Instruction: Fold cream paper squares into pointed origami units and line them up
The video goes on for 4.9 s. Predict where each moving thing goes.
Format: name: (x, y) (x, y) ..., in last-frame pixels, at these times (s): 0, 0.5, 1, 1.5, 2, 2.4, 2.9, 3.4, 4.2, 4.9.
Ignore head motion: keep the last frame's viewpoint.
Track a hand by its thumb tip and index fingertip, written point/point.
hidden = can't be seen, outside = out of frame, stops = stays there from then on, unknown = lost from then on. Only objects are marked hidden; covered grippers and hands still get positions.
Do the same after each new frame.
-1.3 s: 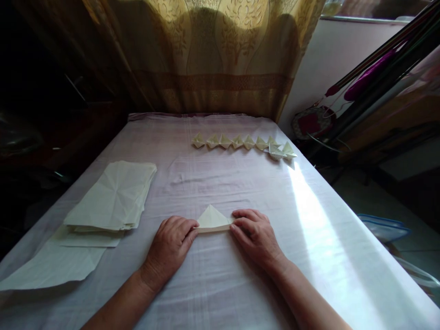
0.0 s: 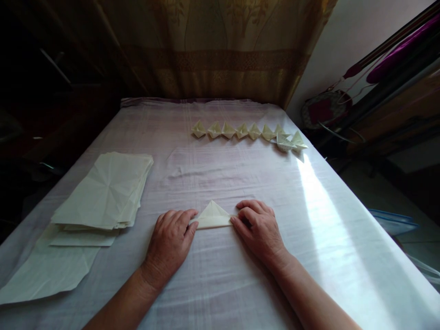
cream folded origami paper: (212, 216) (212, 217) (212, 216) (215, 215) (216, 214) (214, 216) (210, 219) (211, 216) (217, 214) (224, 219)
left hand: (195, 222)/(197, 215) (195, 222)/(197, 216) (194, 222)/(196, 215) (201, 230)/(216, 227) (201, 230)/(220, 223) (188, 234)/(205, 229) (183, 236)/(198, 230) (172, 237)/(191, 231) (214, 219)/(213, 195) (213, 221)/(220, 221)
right hand: (234, 215)/(239, 222) (234, 216)/(239, 223) (234, 216)/(239, 223) (234, 217)/(234, 218) (223, 221)/(231, 218) (236, 220)/(235, 219) (222, 234)/(214, 212) (233, 247)/(226, 216) (229, 224)/(228, 212) (237, 220)/(232, 220)

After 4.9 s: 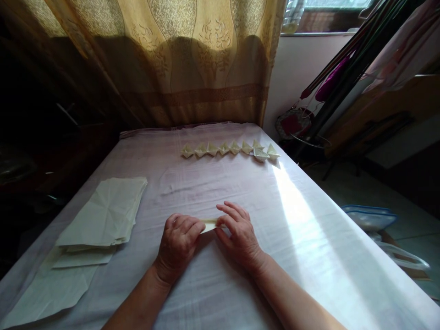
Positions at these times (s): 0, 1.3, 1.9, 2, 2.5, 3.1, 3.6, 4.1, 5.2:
cream folded origami paper: (209, 225) (200, 223) (198, 221) (198, 221) (199, 220) (199, 229) (193, 222) stops
left hand: (198, 228)/(204, 227) (203, 244)/(212, 237) (204, 245)/(213, 235) (205, 246)/(214, 235) (204, 249)/(213, 237) (188, 232)/(195, 226) (174, 224)/(177, 214) (180, 230)/(184, 219) (176, 243)/(182, 227)
right hand: (221, 226)/(217, 226) (218, 229)/(218, 233) (219, 229)/(218, 232) (219, 229)/(218, 232) (224, 227)/(218, 227) (220, 226)/(215, 225) (205, 205)/(198, 201) (188, 248)/(188, 244) (188, 244)/(188, 248)

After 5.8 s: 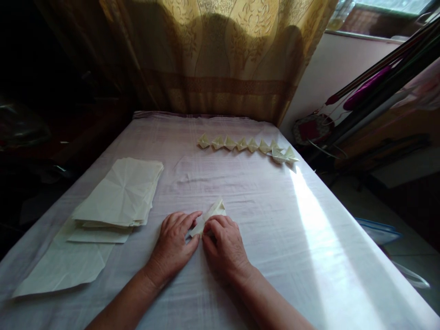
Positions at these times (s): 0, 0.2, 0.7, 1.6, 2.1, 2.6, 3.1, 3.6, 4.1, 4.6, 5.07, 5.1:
cream folded origami paper: (210, 214) (211, 216) (213, 222) (220, 221) (220, 223) (216, 225) (218, 216) (220, 218) (221, 218) (223, 224) stops
left hand: (194, 233)/(202, 214) (192, 233)/(201, 213) (191, 232)/(201, 216) (205, 245)/(220, 224) (207, 263)/(218, 229) (205, 266)/(210, 243) (217, 220)/(213, 214) (217, 221)/(215, 214) (217, 221)/(219, 211) (219, 218)/(220, 214) (223, 213)/(222, 206) (223, 212)/(222, 205)
right hand: (207, 234)/(204, 234) (210, 233)/(204, 235) (227, 211)/(218, 204) (233, 210)/(225, 198) (229, 215)/(218, 206) (225, 211)/(217, 204) (226, 211)/(220, 203) (229, 210)/(222, 203) (230, 209)/(224, 202) (229, 209)/(225, 205) (229, 210)/(226, 210) (229, 210)/(227, 210)

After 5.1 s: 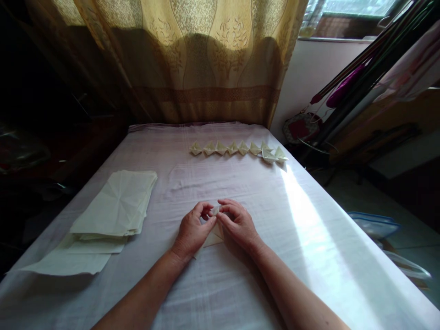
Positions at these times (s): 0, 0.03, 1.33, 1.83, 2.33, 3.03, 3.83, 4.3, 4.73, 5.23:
cream folded origami paper: (214, 227) (214, 227) (216, 217) (216, 215) (215, 214) (216, 212) (217, 220) stops
left hand: (214, 217)/(213, 210) (214, 217)/(213, 210) (204, 237)/(204, 239) (202, 234)/(202, 237) (200, 233)/(202, 233) (207, 234)/(209, 231) (197, 220)/(203, 220) (219, 243)/(225, 231) (219, 241)/(228, 229) (223, 242)/(231, 229)
right hand: (220, 214)/(218, 214) (220, 214)/(218, 214) (214, 234)/(211, 235) (211, 230)/(213, 234) (210, 230)/(213, 232) (214, 231)/(212, 233) (233, 207)/(226, 208) (244, 224)/(232, 223) (235, 221)/(230, 223) (234, 220)/(232, 221)

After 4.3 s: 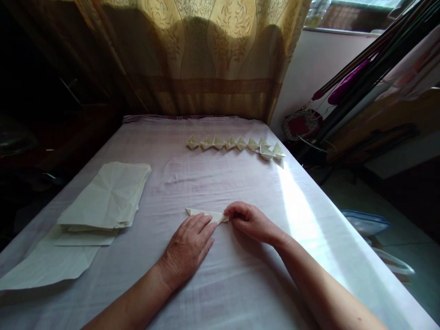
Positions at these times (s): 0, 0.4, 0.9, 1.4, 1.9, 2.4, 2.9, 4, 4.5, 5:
cream folded origami paper: (210, 217) (210, 217) (207, 216) (207, 215) (206, 215) (206, 220) (206, 224) (200, 213) stops
left hand: (211, 237)/(218, 225) (211, 236)/(221, 224) (215, 237)/(224, 223) (216, 236)/(226, 222) (218, 237)/(224, 224) (188, 214)/(190, 209) (191, 218)/(189, 216) (186, 219)/(186, 214) (189, 220)/(188, 211) (184, 219)/(187, 208)
right hand: (237, 219)/(225, 218) (228, 216)/(223, 218) (228, 214)/(225, 215) (228, 211)/(226, 214) (227, 211)/(225, 214) (224, 213)/(223, 214) (224, 218)/(224, 217) (222, 220)/(215, 214) stops

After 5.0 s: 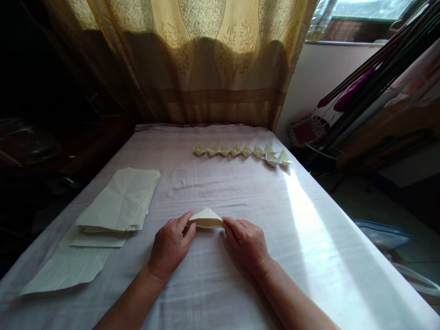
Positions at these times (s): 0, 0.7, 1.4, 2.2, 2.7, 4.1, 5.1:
cream folded origami paper: (207, 218) (207, 224) (205, 224) (207, 237) (210, 231) (211, 237) (209, 230)
left hand: (192, 222)/(195, 212) (196, 224)/(196, 224) (205, 225)/(208, 231) (207, 232)/(208, 233) (195, 229)/(196, 221) (199, 239)/(209, 230) (190, 230)/(197, 223)
right hand: (227, 224)/(221, 220) (224, 226)/(218, 226) (212, 237)/(206, 231) (221, 226)/(217, 220) (223, 224)/(219, 220) (215, 226)/(207, 218) (222, 222)/(215, 214)

